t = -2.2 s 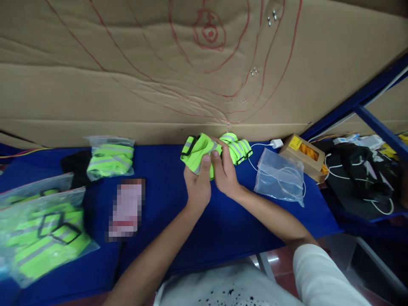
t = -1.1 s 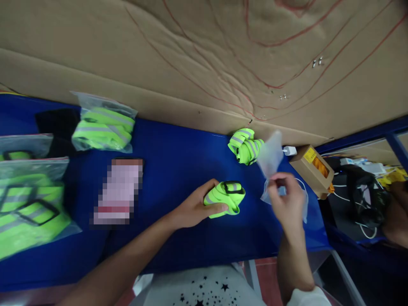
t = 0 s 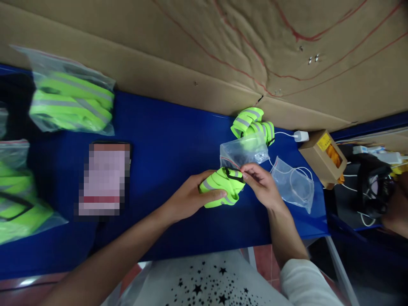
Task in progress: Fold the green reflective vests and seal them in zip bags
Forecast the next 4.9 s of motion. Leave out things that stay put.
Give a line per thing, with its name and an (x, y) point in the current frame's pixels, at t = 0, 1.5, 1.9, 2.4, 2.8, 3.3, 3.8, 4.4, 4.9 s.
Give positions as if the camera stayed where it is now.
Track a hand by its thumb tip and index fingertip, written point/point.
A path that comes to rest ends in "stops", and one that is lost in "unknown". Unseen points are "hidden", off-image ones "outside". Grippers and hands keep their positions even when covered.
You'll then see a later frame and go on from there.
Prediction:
green reflective vest: (222, 186) (226, 164) (220, 165) (213, 155) (233, 198) (206, 212) (198, 222) (209, 207) (211, 211)
clear zip bag: (244, 153) (228, 137) (215, 154) (216, 161) (234, 191) (209, 199) (206, 207) (214, 195) (216, 200)
left hand: (229, 193)/(230, 181) (220, 188)/(211, 167) (228, 181)/(224, 169) (220, 169)/(229, 173) (216, 213)/(213, 182) (224, 183)/(225, 180) (222, 197)/(230, 190) (211, 165)/(222, 168) (213, 171)/(227, 172)
right hand: (241, 174)/(240, 175) (224, 186)/(225, 178) (222, 191)/(221, 181) (240, 186)/(236, 173) (252, 179)/(243, 180) (231, 199)/(226, 183) (242, 205)/(241, 196) (242, 176)/(246, 184) (238, 184)/(240, 186)

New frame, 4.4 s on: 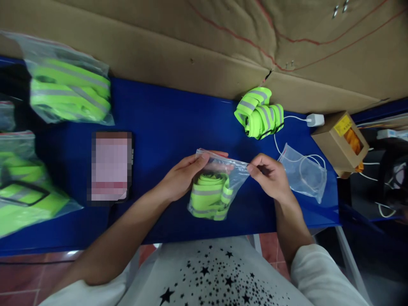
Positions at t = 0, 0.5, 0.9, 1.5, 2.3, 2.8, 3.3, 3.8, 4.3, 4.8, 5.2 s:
green reflective vest: (211, 196) (212, 199) (213, 203) (216, 206) (218, 221) (226, 210) (187, 136) (2, 92) (6, 114) stops
clear zip bag: (215, 184) (217, 189) (217, 193) (219, 197) (222, 211) (234, 203) (194, 124) outside outside stops
green reflective vest: (259, 113) (259, 113) (259, 113) (259, 113) (259, 113) (259, 113) (259, 113) (259, 113) (255, 117) (226, 145) (222, 160)
left hand: (212, 153)/(224, 157) (215, 160)/(230, 160) (222, 165)/(235, 162) (228, 173)/(235, 164) (241, 202)/(245, 186) (242, 211)/(244, 169) (188, 147)/(177, 118) (0, 95)/outside (168, 214)/(171, 185) (217, 159)/(214, 128) (213, 160)/(215, 150)
right hand: (246, 165)/(250, 173) (242, 173)/(244, 175) (239, 175)/(241, 177) (237, 176)/(237, 177) (230, 183)/(230, 181) (242, 172)/(241, 173) (273, 152)/(266, 149) (237, 163)/(232, 161) (248, 135)/(266, 115) (238, 139)/(243, 127) (242, 144)/(235, 136)

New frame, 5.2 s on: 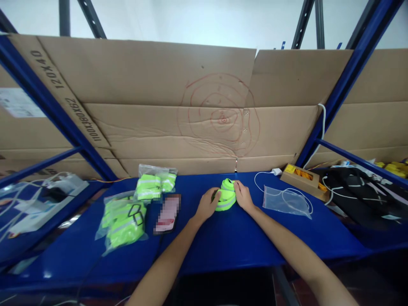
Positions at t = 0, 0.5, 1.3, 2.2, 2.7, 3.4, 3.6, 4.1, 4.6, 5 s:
green reflective vest: (226, 196) (224, 199) (223, 203) (217, 227) (215, 222) (215, 223) (212, 223) (208, 238) (205, 247) (204, 251)
left hand: (219, 190)/(221, 189) (217, 196)/(219, 196) (218, 196)/(219, 198) (211, 216)/(216, 202) (209, 209)/(209, 205) (208, 202)/(210, 198) (212, 221)/(212, 195) (212, 213)/(213, 199) (207, 206)/(210, 213) (213, 213)/(210, 203)
right hand: (232, 182)/(230, 182) (234, 189)/(227, 188) (231, 187)/(225, 189) (225, 215)/(216, 206) (228, 208)/(219, 206) (222, 210)/(215, 202) (221, 201)/(222, 205) (220, 197)/(220, 210) (220, 213)/(215, 201) (223, 214)/(220, 202)

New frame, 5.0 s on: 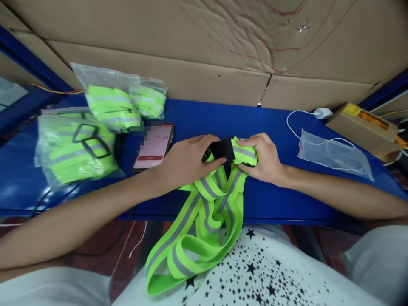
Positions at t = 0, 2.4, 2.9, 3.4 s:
green reflective vest: (207, 204) hidden hidden (248, 155)

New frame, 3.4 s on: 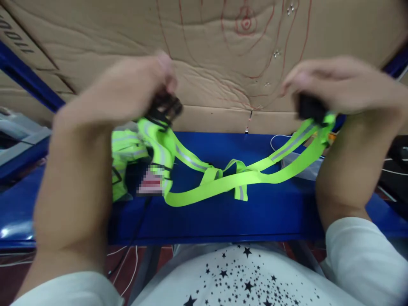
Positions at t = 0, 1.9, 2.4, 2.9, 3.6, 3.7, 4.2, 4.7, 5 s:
green reflective vest: (233, 174) (222, 171) (223, 172) (220, 171) (230, 143) (219, 133) (207, 109) (211, 115) (212, 117)
right hand: (285, 86)/(275, 98) (221, 120)/(235, 126) (211, 108)/(208, 117) (201, 118)/(199, 122) (229, 34)/(225, 65) (234, 24)/(215, 56) (220, 65)/(212, 47) unknown

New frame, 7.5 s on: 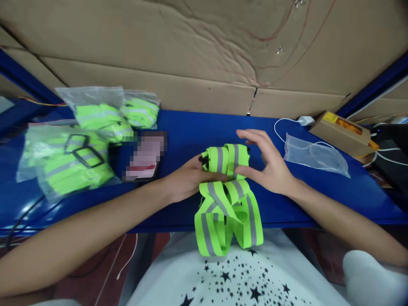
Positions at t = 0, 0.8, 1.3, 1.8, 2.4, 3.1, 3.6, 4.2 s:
green reflective vest: (228, 194) (236, 179) (229, 182) (209, 153) (201, 139) (232, 168) (258, 172) (236, 191)
left hand: (234, 180)/(235, 165) (243, 183)/(243, 174) (233, 179)/(235, 139) (212, 141)/(204, 103) (208, 132)/(194, 96) (231, 181)/(231, 151) (247, 211)/(243, 160) (227, 207)/(254, 182)
right hand: (233, 177)/(231, 144) (242, 168)/(251, 151) (240, 173)/(228, 166) (229, 178)/(231, 180) (231, 185)/(232, 185) (241, 189)/(242, 140) (243, 192)/(240, 143) (245, 177)/(225, 177)

